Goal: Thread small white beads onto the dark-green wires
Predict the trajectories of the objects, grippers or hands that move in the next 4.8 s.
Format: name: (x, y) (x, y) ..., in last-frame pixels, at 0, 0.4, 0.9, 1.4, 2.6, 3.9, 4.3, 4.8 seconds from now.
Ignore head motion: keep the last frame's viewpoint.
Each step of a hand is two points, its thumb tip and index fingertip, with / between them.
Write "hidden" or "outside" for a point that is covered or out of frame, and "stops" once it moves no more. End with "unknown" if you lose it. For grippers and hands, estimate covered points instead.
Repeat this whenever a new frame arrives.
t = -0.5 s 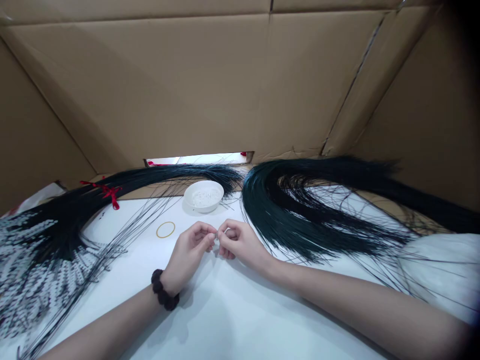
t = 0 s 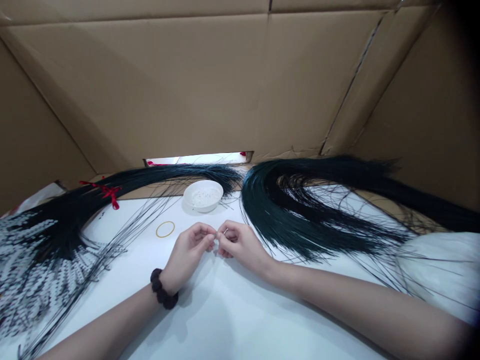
dark-green wire: (219, 236) (218, 236) (218, 236) (218, 237) (217, 241) (220, 243) (231, 226) (230, 236)
left hand: (215, 235)/(217, 235) (213, 236)/(216, 237) (214, 234)/(216, 235) (213, 237)/(217, 238) (214, 242)/(214, 242) (209, 240)/(214, 239) (221, 232)/(227, 228) (218, 237)/(221, 243)
right hand: (218, 237)/(219, 243) (216, 236)/(217, 243) (216, 235)/(217, 243) (217, 235)/(218, 244) (222, 243)/(221, 252) (221, 248)/(224, 247) (233, 232)/(236, 234) (232, 241)/(233, 240)

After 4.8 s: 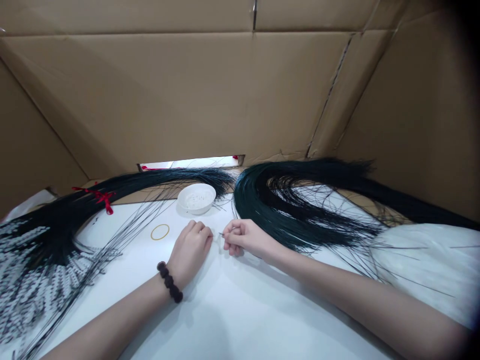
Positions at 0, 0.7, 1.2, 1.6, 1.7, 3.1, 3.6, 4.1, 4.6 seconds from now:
dark-green wire: (222, 235) (217, 254) stops
left hand: (211, 237)/(214, 242) (214, 251)/(217, 253) (215, 252)/(217, 253) (215, 252)/(216, 251) (215, 252)/(218, 252) (215, 252)/(218, 253) (215, 253)/(218, 255) (216, 252)/(217, 257) (213, 255)/(216, 257)
right hand: (223, 240)/(224, 239) (219, 259)/(218, 258) (221, 260)/(220, 258) (222, 260)/(220, 258) (223, 260)/(220, 258) (222, 259)/(221, 258) (221, 260)/(221, 258) (221, 261)/(221, 259) (214, 255)/(219, 260)

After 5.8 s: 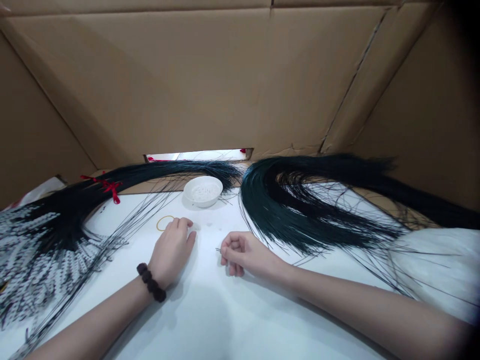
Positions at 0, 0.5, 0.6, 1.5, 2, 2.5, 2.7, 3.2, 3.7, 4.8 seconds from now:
left hand: (193, 232)/(194, 227) (206, 236)/(205, 240) (214, 244)/(212, 245) (222, 246)/(226, 245) (221, 246)/(224, 246) (222, 246)/(224, 248) (221, 247)/(225, 249) (222, 247)/(225, 251) (220, 247)/(223, 248) (208, 246)/(214, 245)
right hand: (220, 250)/(224, 254) (219, 251)/(223, 255) (221, 252)/(223, 255) (226, 254)/(225, 256) (228, 254)/(226, 255) (226, 254)/(225, 256) (227, 254)/(225, 257) (226, 255)/(224, 256) (221, 247)/(225, 254) (226, 259)/(222, 257)

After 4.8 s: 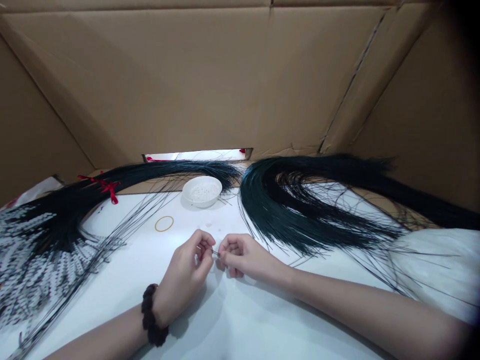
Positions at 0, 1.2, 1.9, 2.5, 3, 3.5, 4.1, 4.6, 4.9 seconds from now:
small white bead: hidden (211, 241) (219, 252) stops
left hand: (207, 247)/(212, 246) (210, 237)/(213, 241) (220, 247)/(221, 254) (219, 248)/(221, 255) (219, 246)/(223, 250) stops

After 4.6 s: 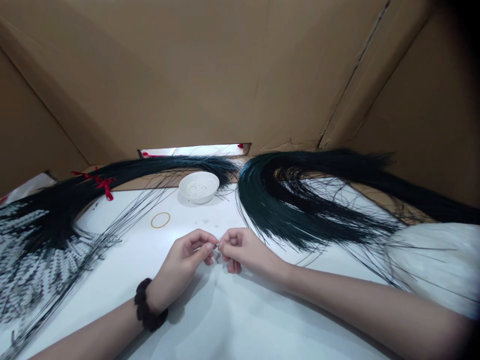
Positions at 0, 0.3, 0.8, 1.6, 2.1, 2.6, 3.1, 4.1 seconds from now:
left hand: (216, 244)/(219, 245) (217, 244)/(220, 245) (217, 244)/(218, 246) (214, 249)/(218, 248) (214, 251)/(217, 250) (201, 239)/(208, 234) (197, 223)/(200, 226) (216, 241)/(220, 244)
right hand: (223, 252)/(222, 252) (223, 252)/(221, 252) (223, 254)/(221, 252) (215, 243)/(220, 253) (214, 252)/(216, 256) (220, 257)/(217, 255) (215, 252)/(218, 255) (222, 251)/(221, 251)

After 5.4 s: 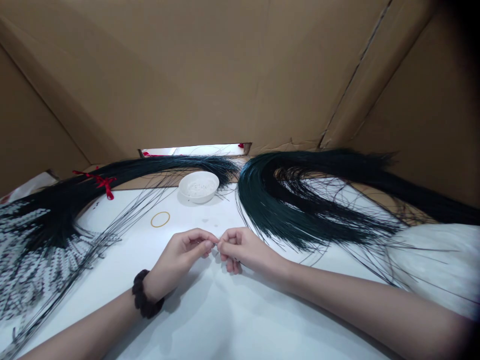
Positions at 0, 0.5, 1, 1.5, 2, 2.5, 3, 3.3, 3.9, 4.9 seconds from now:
left hand: (214, 243)/(219, 245) (214, 243)/(216, 247) (216, 243)/(217, 249) (216, 241)/(216, 248) (212, 245)/(216, 247) (208, 252)/(219, 252) (211, 249)/(217, 245) (209, 249)/(213, 242) (194, 223)/(200, 217) (197, 230)/(199, 233)
right hand: (223, 252)/(222, 253) (223, 253)/(222, 255) (222, 253)/(221, 254) (221, 252)/(220, 255) (220, 252)/(221, 254) (215, 249)/(219, 255) (215, 253)/(216, 254) (215, 256)/(216, 255) (214, 248)/(217, 255) (219, 249)/(221, 253)

